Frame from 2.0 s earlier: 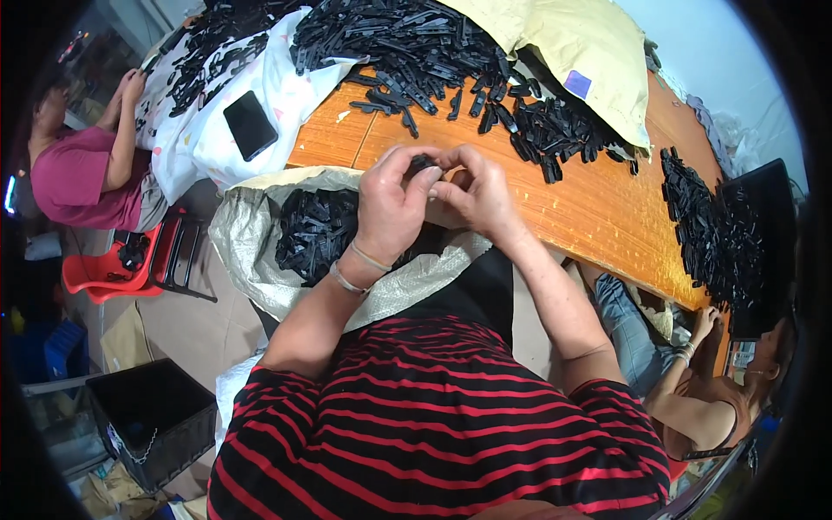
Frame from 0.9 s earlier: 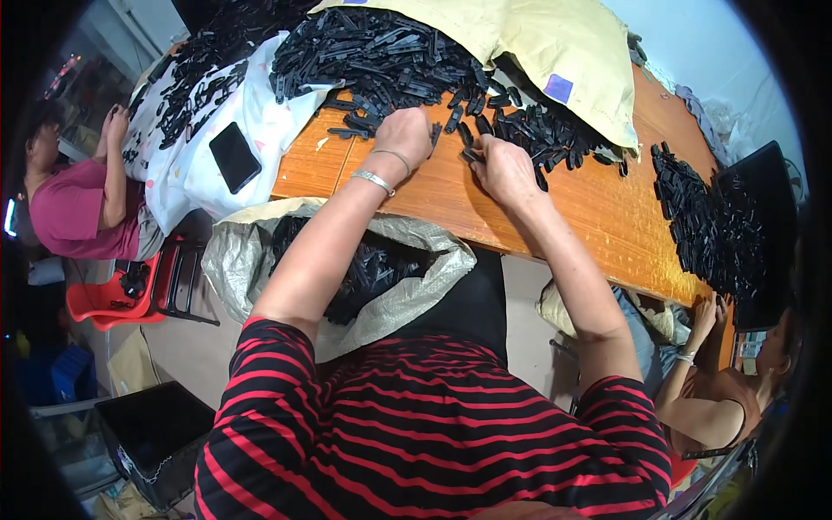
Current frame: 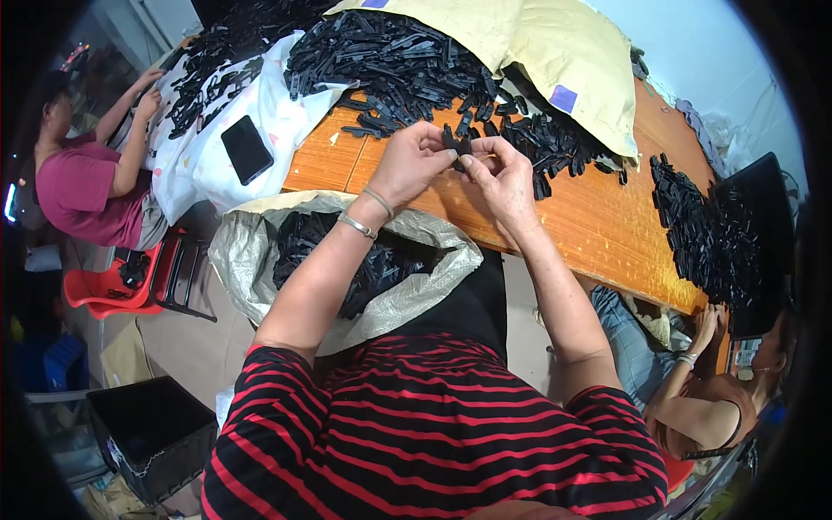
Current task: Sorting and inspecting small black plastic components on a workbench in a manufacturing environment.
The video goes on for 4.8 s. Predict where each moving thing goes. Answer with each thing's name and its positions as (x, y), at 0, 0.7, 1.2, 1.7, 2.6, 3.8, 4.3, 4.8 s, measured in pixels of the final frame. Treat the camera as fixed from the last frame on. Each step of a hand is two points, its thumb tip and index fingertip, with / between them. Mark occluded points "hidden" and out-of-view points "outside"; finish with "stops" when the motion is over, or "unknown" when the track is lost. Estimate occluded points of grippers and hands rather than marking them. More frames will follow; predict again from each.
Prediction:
long black plastic piece: (449, 138) (443, 149) (361, 214) hidden hidden hidden hidden hidden
short black plastic piece: (464, 149) (453, 152) (370, 225) hidden hidden hidden hidden hidden
long black plastic piece: hidden hidden (400, 146) (401, 151) (433, 159) (409, 166) hidden hidden
short black plastic piece: hidden hidden (477, 139) (473, 137) (445, 152) (416, 165) hidden hidden
left hand: (455, 153)/(453, 142) (459, 162)/(444, 143) (369, 220)/(367, 223) (398, 142)/(401, 137) (435, 160)/(439, 143) (428, 175)/(427, 156) (364, 221)/(366, 217) (352, 138)/(354, 133)
right hand: (466, 156)/(470, 149) (451, 162)/(461, 146) (376, 247)/(385, 217) (479, 136)/(484, 130) (455, 147)/(447, 139) (422, 178)/(439, 157) (475, 176)/(485, 170) (487, 163)/(505, 156)

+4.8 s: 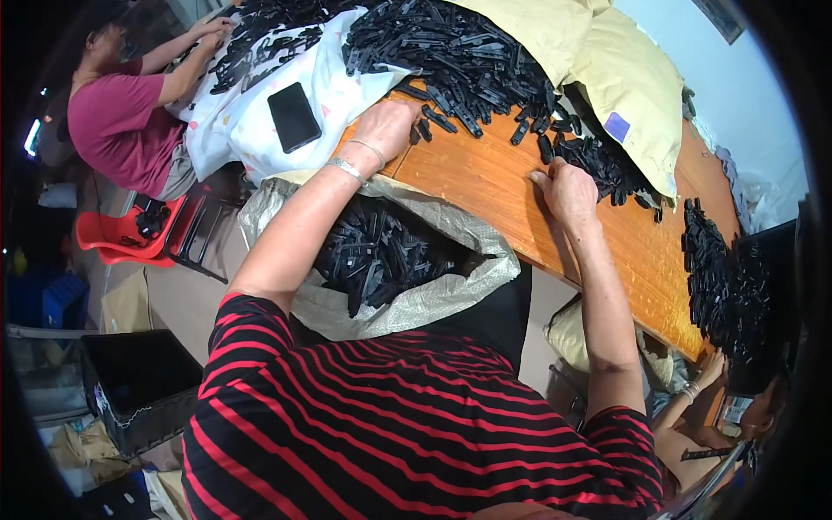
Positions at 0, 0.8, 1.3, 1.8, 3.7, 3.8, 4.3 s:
long black plastic piece: (413, 133) (436, 149) (467, 157) (455, 157) (449, 171) (446, 170) hidden
short black plastic piece: (545, 148) (514, 168) (488, 158) (475, 168) (459, 172) (454, 174) hidden
left hand: (406, 123)/(409, 119) (441, 142)/(445, 138) (468, 167)/(478, 149) (460, 169)/(465, 154) (465, 185)/(461, 164) (460, 182)/(457, 169) (398, 150)/(400, 149)
right hand: (536, 175)/(553, 172) (520, 177)/(528, 167) (491, 170)/(498, 155) (479, 178)/(492, 167) (458, 190)/(478, 170) (448, 195)/(468, 176) (539, 152)/(548, 148)

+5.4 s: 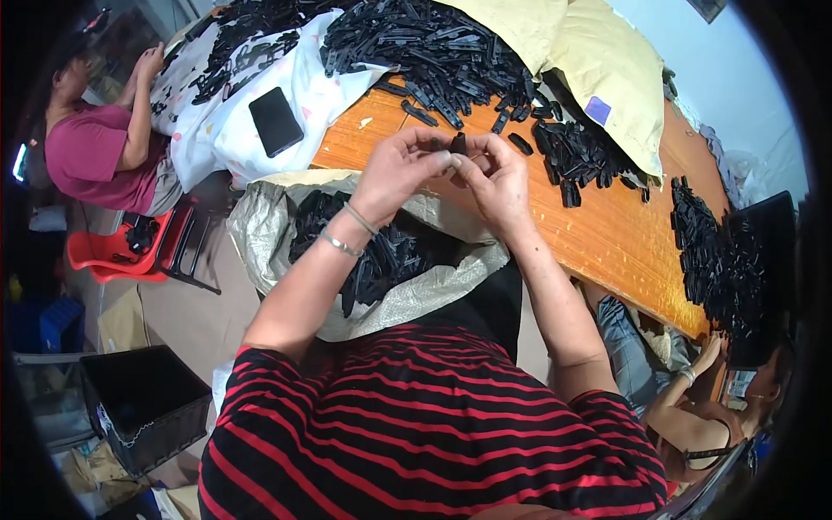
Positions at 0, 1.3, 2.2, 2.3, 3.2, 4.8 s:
long black plastic piece: (442, 148) (425, 156) (419, 163) (417, 161) hidden hidden
short black plastic piece: (459, 144) (438, 159) (431, 165) (429, 166) hidden hidden
long black plastic piece: (419, 113) (419, 113) (419, 113) (419, 113) (423, 119) (436, 140)
short black plastic piece: (520, 143) (520, 143) (520, 143) (520, 143) (511, 144) (454, 149)
left hand: (448, 156)/(447, 142) (438, 170)/(429, 124) (439, 174)/(437, 142) (434, 171)/(429, 140) (414, 118)/(419, 106) (440, 151)/(440, 119)
right hand: (455, 157)/(459, 148) (439, 173)/(451, 146) (435, 180)/(451, 164) (430, 183)/(445, 167) (517, 151)/(517, 137) (454, 161)/(463, 149)

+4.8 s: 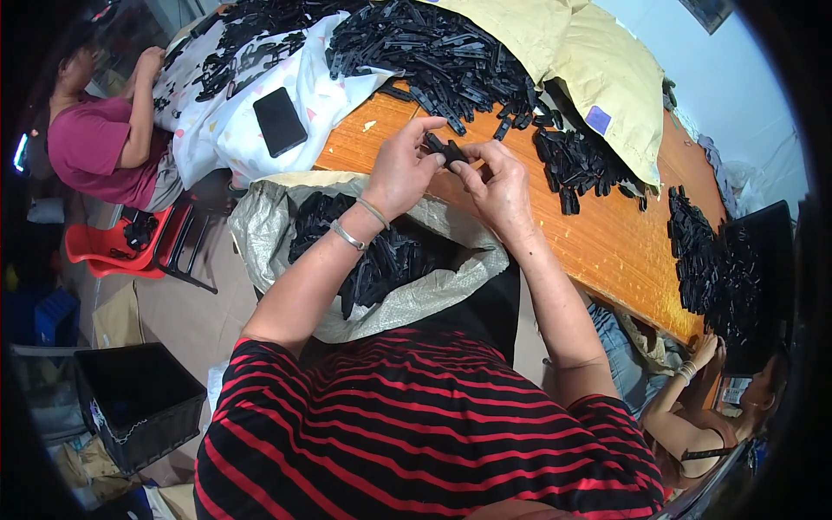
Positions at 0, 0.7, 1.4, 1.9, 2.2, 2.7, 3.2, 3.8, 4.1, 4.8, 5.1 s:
long black plastic piece: (438, 146) (444, 164) hidden hidden hidden hidden hidden hidden hidden hidden hidden
long black plastic piece: hidden hidden hidden (457, 133) (447, 148) (446, 159) (447, 148) (447, 148) (441, 151) (444, 157) (433, 175)
short black plastic piece: hidden hidden hidden (509, 166) (503, 166) (483, 178) (494, 168) (466, 155) (459, 159) (454, 162) (439, 187)
left hand: (442, 157)/(443, 124) (452, 169)/(461, 143) (396, 179)/(398, 176) (447, 125)/(454, 120) (435, 139)/(436, 138) (440, 148)/(435, 145) (446, 158)/(441, 132) (456, 165)/(455, 135) (446, 164)/(450, 136) (461, 169)/(458, 144) (432, 155)/(435, 150)
right hand: (456, 166)/(465, 155) (451, 174)/(463, 155) (541, 200)/(548, 196) (513, 176)/(520, 162) (504, 175)/(512, 162) (501, 182)/(490, 167) (492, 176)/(503, 171) (465, 164)/(472, 155) (460, 169)/(468, 157) (453, 180)/(469, 156) (452, 187)/(460, 167)

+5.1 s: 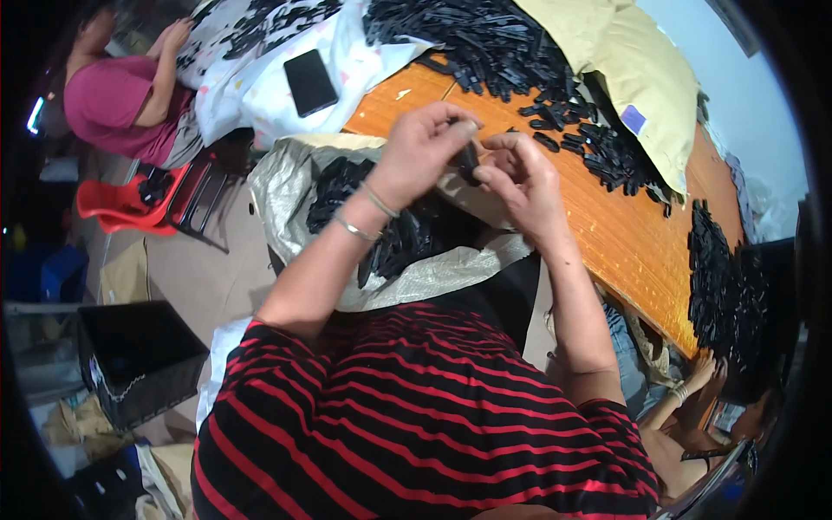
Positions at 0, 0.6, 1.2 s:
short black plastic piece: hidden (502, 142) (519, 150)
left hand: (465, 131)/(468, 126) (440, 81)/(453, 73) (454, 101)/(457, 88)
right hand: (482, 166)/(492, 146) (512, 145)/(502, 132) (509, 152)/(516, 141)

